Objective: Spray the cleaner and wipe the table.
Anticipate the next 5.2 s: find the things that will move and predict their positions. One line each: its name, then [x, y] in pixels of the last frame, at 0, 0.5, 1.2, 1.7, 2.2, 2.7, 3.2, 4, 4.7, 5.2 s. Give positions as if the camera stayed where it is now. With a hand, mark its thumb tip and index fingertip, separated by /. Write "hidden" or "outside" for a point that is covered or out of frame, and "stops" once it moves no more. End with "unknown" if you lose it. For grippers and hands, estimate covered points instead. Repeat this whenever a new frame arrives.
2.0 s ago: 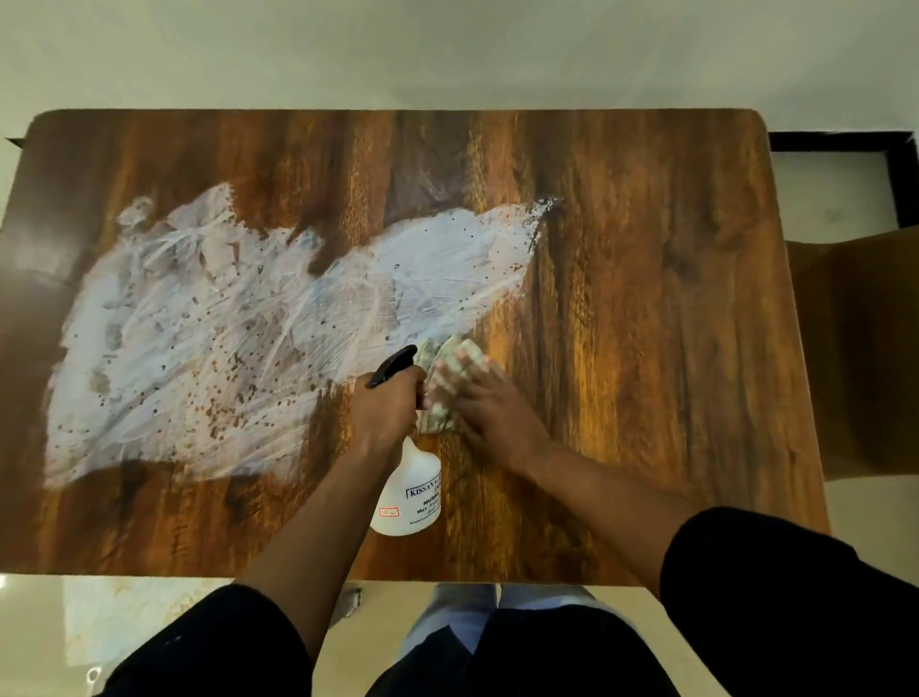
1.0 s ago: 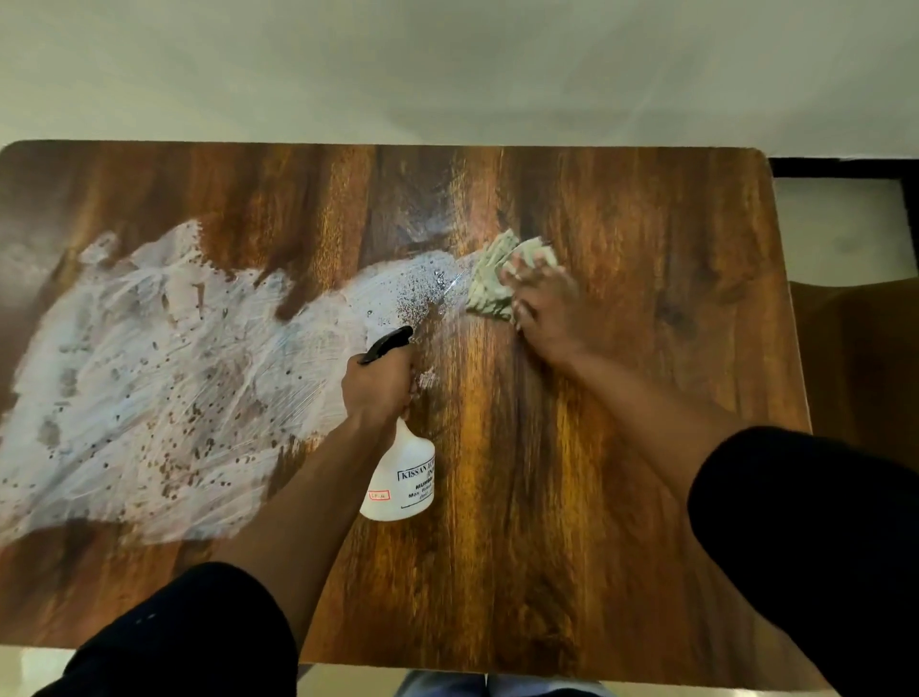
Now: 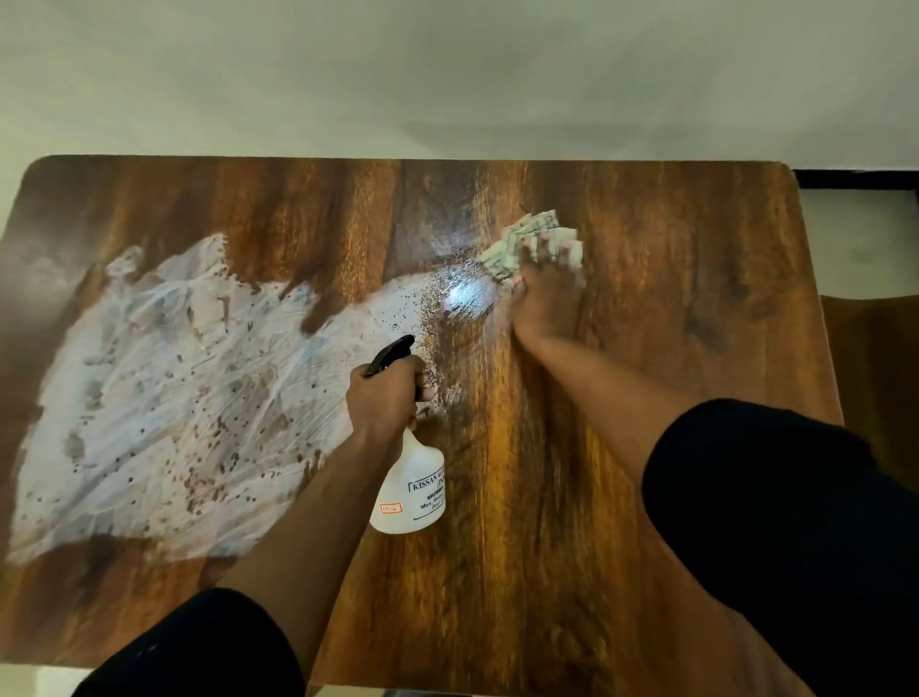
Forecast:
white spray bottle with black trigger: [411, 453] [334, 459] [260, 478] [239, 498] [241, 543] [230, 578] [250, 595] [243, 674] [219, 680] [160, 657]
folded checkered rag: [530, 250] [485, 264] [423, 268] [322, 348] [321, 376] [398, 375] [485, 400] [391, 418] [308, 430] [243, 461]
left hand: [418, 369]/[418, 360] [353, 375]/[350, 363] [279, 387]/[270, 378] [261, 408]/[248, 403] [266, 449]/[263, 448] [269, 478]/[260, 488] [282, 498]/[285, 519] [251, 560]/[244, 566] [209, 571]/[191, 549] [162, 553]/[161, 573]
right hand: [524, 282]/[525, 239] [485, 289]/[488, 253] [425, 295]/[423, 256] [337, 375]/[318, 337] [326, 406]/[312, 367] [387, 410]/[393, 366] [477, 427]/[487, 388] [387, 447]/[378, 408] [317, 459]/[295, 428] [259, 487]/[230, 458]

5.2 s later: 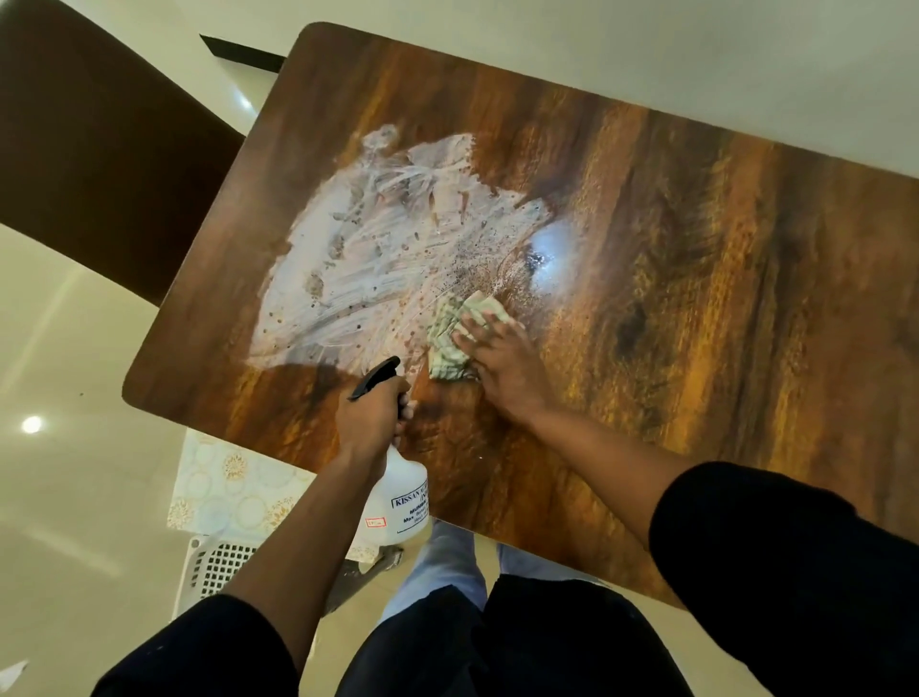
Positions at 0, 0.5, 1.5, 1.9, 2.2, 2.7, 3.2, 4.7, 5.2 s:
white spray bottle with black trigger: [396, 467] [336, 450] [265, 454] [240, 452] [238, 439] [247, 399] [249, 356] [275, 309] [310, 362]
folded checkered rag: [465, 335] [393, 383] [325, 330] [270, 306] [248, 348] [306, 226] [327, 225] [364, 232] [418, 268]
left hand: [404, 387]/[408, 401] [340, 374]/[341, 387] [255, 375]/[262, 390] [223, 380]/[232, 391] [213, 369]/[222, 379] [237, 327]/[245, 338] [253, 280]/[253, 290] [306, 235]/[297, 244] [342, 286]/[344, 294]
right hand: [472, 362]/[455, 329] [421, 408]/[379, 382] [339, 358]/[310, 332] [293, 323]/[264, 300] [278, 371]/[235, 357] [318, 252]/[299, 222] [346, 248]/[323, 223] [363, 263]/[351, 233] [425, 293]/[412, 264]

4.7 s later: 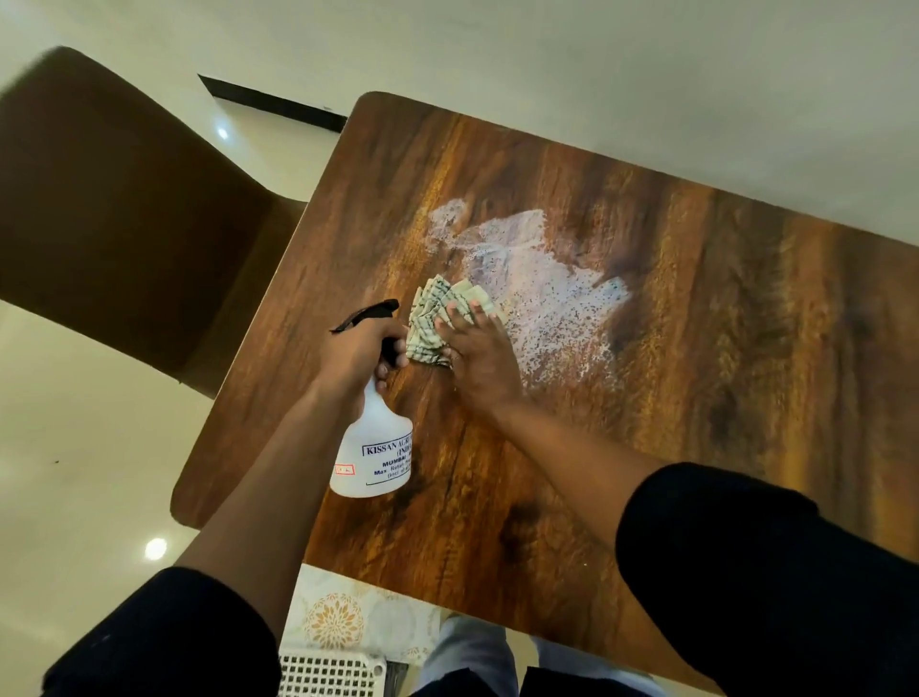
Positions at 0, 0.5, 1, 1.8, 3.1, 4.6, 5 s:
white spray bottle with black trigger: [375, 418] [415, 477] [466, 509] [545, 478] [497, 402] [439, 348] [403, 367]
folded checkered rag: [449, 319] [512, 358] [537, 402] [635, 351] [577, 280] [556, 222] [426, 248]
left hand: [405, 333]/[400, 346] [446, 388]/[448, 397] [492, 414]/[497, 436] [564, 389]/[573, 405] [518, 327]/[523, 340] [465, 280]/[457, 288] [420, 295]/[422, 303]
right hand: [448, 352]/[435, 320] [519, 385]/[505, 354] [553, 428]/[533, 399] [644, 377]/[628, 347] [584, 305]/[571, 277] [555, 247]/[550, 218] [434, 270]/[411, 253]

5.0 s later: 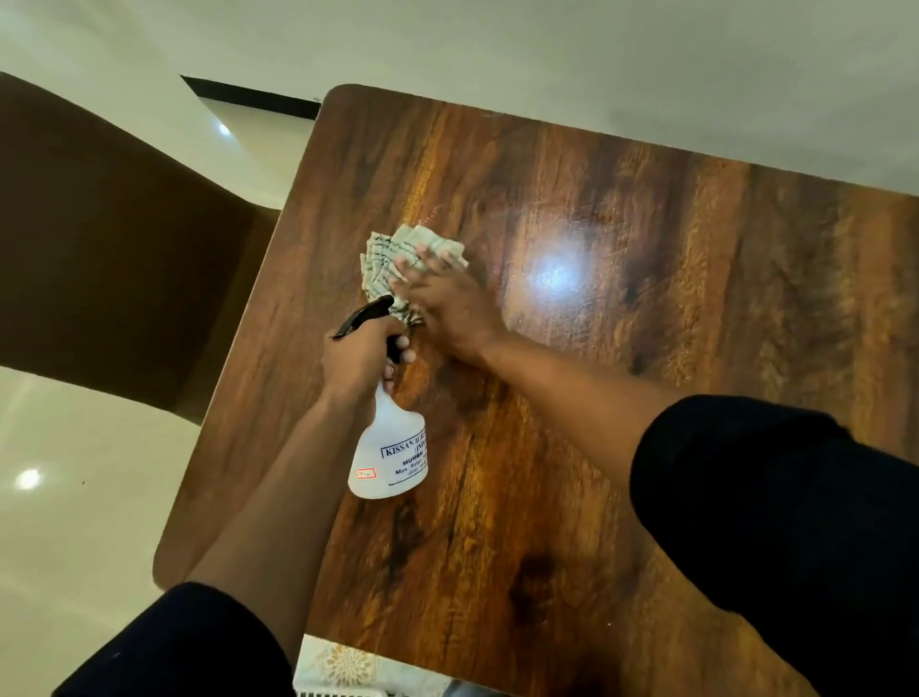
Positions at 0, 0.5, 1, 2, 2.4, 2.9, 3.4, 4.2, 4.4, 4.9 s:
white spray bottle with black trigger: [388, 415] [380, 441] [370, 454] [377, 445] [386, 458] [513, 533] [590, 687] outside outside outside
folded checkered rag: [409, 269] [466, 196] [455, 237] [423, 224] [474, 227] [679, 329] [661, 524] [639, 651] [749, 684] outside
left hand: [402, 329]/[404, 340] [381, 352]/[386, 364] [365, 362]/[373, 373] [378, 347]/[386, 361] [388, 361]/[396, 375] [524, 430]/[532, 449] [593, 563]/[608, 584] [589, 695]/outside outside outside
right hand: [420, 294]/[393, 275] [461, 227]/[449, 195] [471, 258]/[445, 228] [429, 244]/[412, 213] [480, 256]/[465, 222] [683, 361]/[678, 322] [687, 555]/[659, 521] [664, 696]/[636, 666] outside/[736, 691] outside

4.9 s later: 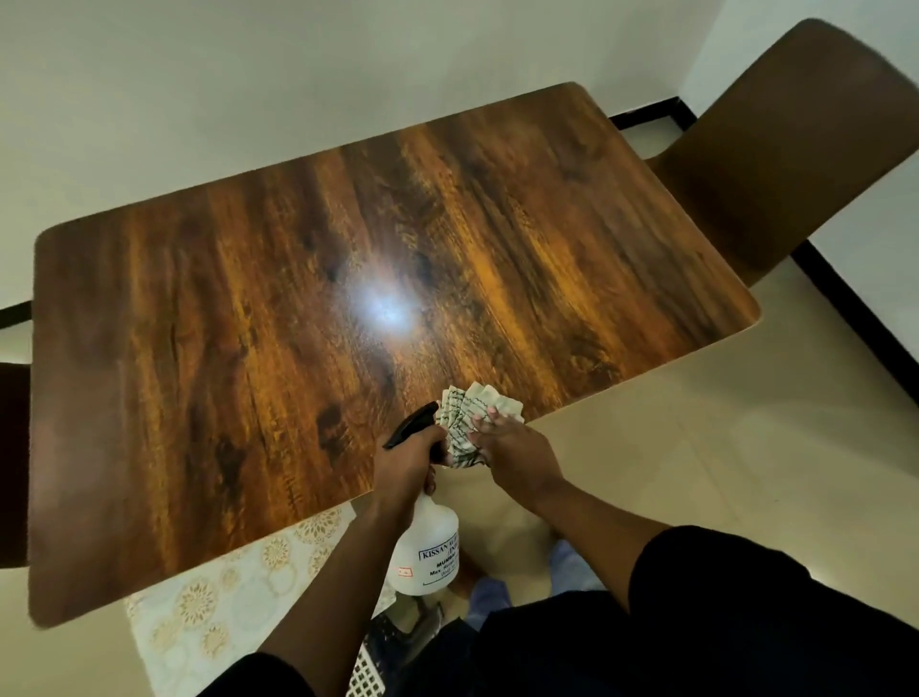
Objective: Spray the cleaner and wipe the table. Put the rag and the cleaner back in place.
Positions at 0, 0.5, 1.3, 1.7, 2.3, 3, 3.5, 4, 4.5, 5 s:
white spray bottle with black trigger: [427, 516] [514, 471] [582, 437] [526, 490] [359, 656] outside outside outside [326, 694] [325, 695]
folded checkered rag: [475, 423] [580, 380] [650, 333] [553, 378] [377, 531] [306, 624] [311, 610] [298, 617] [278, 630] [239, 672]
left hand: [440, 435]/[447, 452] [538, 395]/[542, 409] [582, 362]/[582, 368] [503, 419]/[520, 413] [352, 620]/[340, 590] outside unknown
right hand: [491, 452]/[471, 435] [589, 405]/[575, 386] [669, 337]/[656, 328] [578, 364]/[552, 367] [372, 519]/[368, 516] [295, 621]/[302, 613] [303, 600]/[296, 604] [287, 610]/[286, 608] [281, 625]/[272, 620] [262, 653]/[209, 668]

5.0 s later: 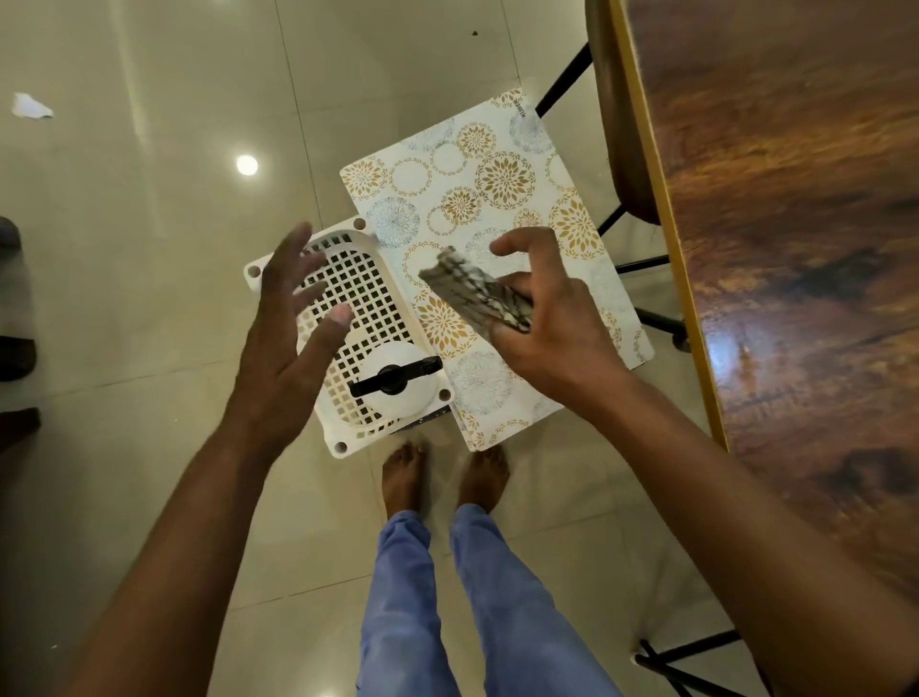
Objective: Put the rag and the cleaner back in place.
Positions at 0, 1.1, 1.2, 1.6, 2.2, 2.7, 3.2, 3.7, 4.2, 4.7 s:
folded checkered rag: [477, 293] [376, 276] [373, 279] [362, 278] [346, 279] [317, 257] [336, 293] [343, 296] [350, 301] [350, 301]
left hand: [346, 310]/[312, 232] [345, 284]/[351, 270] [341, 282]/[346, 270] [331, 276]/[342, 259] [308, 288]/[320, 267] [289, 270]/[292, 254] [327, 344]/[329, 327] [328, 340]/[333, 324] [353, 268]/[369, 243] [488, 461]/[503, 472]
right hand: [492, 325]/[496, 251] [410, 280]/[382, 268] [407, 282]/[387, 267] [402, 284]/[388, 275] [389, 268]/[377, 255] [365, 242]/[346, 231] [395, 310]/[377, 305] [409, 301]/[373, 309] [478, 263]/[462, 241] [543, 419]/[546, 407]

